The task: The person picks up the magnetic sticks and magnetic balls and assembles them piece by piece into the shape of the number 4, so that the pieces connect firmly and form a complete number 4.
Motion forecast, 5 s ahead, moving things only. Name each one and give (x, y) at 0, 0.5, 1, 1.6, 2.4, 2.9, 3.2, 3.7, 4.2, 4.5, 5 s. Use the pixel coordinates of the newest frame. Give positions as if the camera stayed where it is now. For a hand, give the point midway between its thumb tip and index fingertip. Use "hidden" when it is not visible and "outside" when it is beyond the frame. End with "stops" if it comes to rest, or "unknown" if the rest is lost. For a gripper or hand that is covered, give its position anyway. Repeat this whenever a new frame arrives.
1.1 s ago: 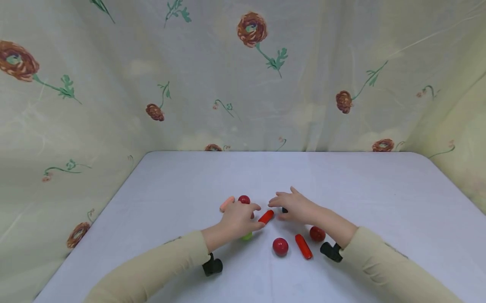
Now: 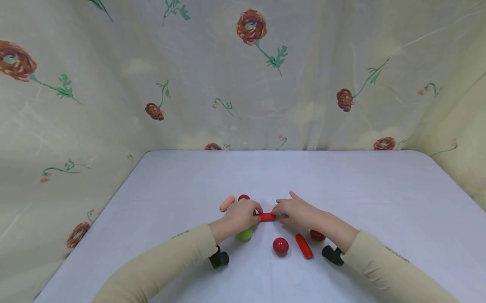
red magnetic stick: (267, 217) (267, 217) (266, 217) (266, 215) (274, 209) stops
red magnetic ball: (244, 198) (244, 198) (244, 198) (244, 198) (244, 198) (244, 198) (244, 198) (244, 198) (246, 202) (251, 207) (257, 209)
left hand: (265, 213) (265, 212) (265, 214) (264, 212) (272, 208) (275, 206) (273, 207) (252, 192) (253, 199) (257, 202) (264, 205)
right hand: (279, 215) (280, 214) (289, 205) stops

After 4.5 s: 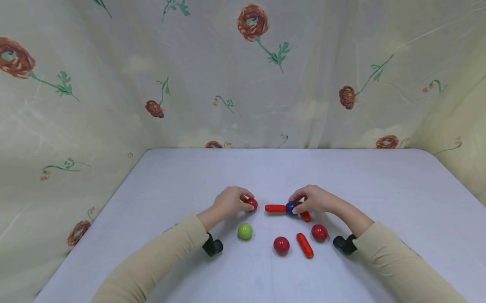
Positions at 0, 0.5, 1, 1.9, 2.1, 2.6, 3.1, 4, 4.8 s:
red magnetic stick: (276, 208) (276, 208) (274, 208) (272, 211) (270, 208) (263, 198) (261, 196) (265, 199) (264, 200)
blue magnetic ball: (292, 208) (292, 207) (291, 208) (287, 204) (282, 200) (263, 187) (261, 185) (265, 188) (263, 189)
red magnetic ball: (251, 205) (257, 208) (258, 208) (258, 218) (258, 218) (260, 213) (260, 210) (264, 214) (264, 215)
red magnetic stick: (305, 215) (305, 215) (305, 215) (305, 215) (305, 215) (303, 210) (300, 211) (286, 214) (281, 216)
left hand: (258, 201) (264, 204) (265, 204) (263, 213) (262, 213) (263, 209) (264, 206) (269, 209) (270, 211)
right hand: (293, 203) (292, 203) (292, 203) (289, 199) (293, 198) (300, 206) (300, 209) (291, 209) (288, 210)

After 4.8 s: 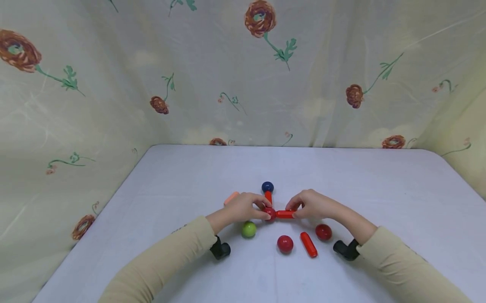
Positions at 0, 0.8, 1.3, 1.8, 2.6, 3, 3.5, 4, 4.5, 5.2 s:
red magnetic ball: (323, 232) (324, 231) (321, 228) (308, 215) (305, 216) stops
right hand: (292, 209) (321, 223) (318, 223) (307, 211) (304, 212) (304, 213) (304, 213) (304, 213) (310, 215) (304, 236)

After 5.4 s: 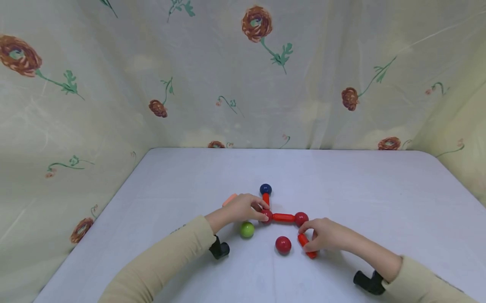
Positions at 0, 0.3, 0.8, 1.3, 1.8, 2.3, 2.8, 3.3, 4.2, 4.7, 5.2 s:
red magnetic stick: (307, 246) (308, 246) (310, 237) (307, 208) (303, 199) (300, 202) stops
right hand: (302, 237) (303, 239) (306, 228) (305, 202) (303, 192) (300, 196) (301, 200) (300, 204) (303, 209) stops

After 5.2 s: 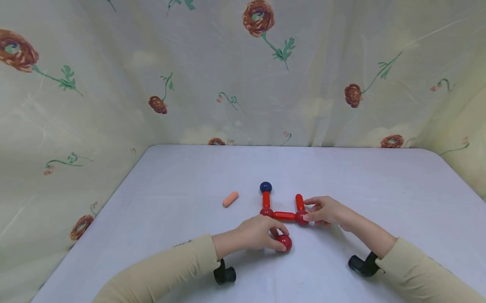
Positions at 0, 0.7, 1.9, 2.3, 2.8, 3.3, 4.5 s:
red magnetic ball: (284, 243) (284, 227) (295, 184) (293, 187) (292, 189) (297, 190) (297, 190)
left hand: (289, 237) (289, 223) (298, 180) (296, 182) (295, 184) (299, 185) (272, 180)

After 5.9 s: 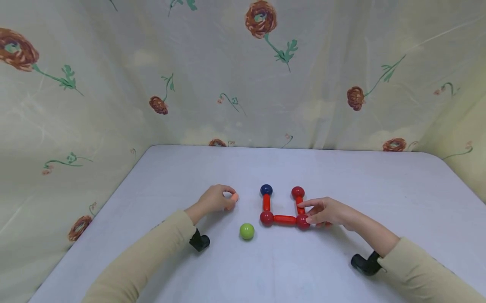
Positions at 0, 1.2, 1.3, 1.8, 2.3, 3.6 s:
pink magnetic stick: (232, 200) (280, 227) (284, 229) (300, 239) (304, 240) (305, 240)
left hand: (240, 196) (286, 219) (290, 220) (303, 231) (307, 233) (307, 237)

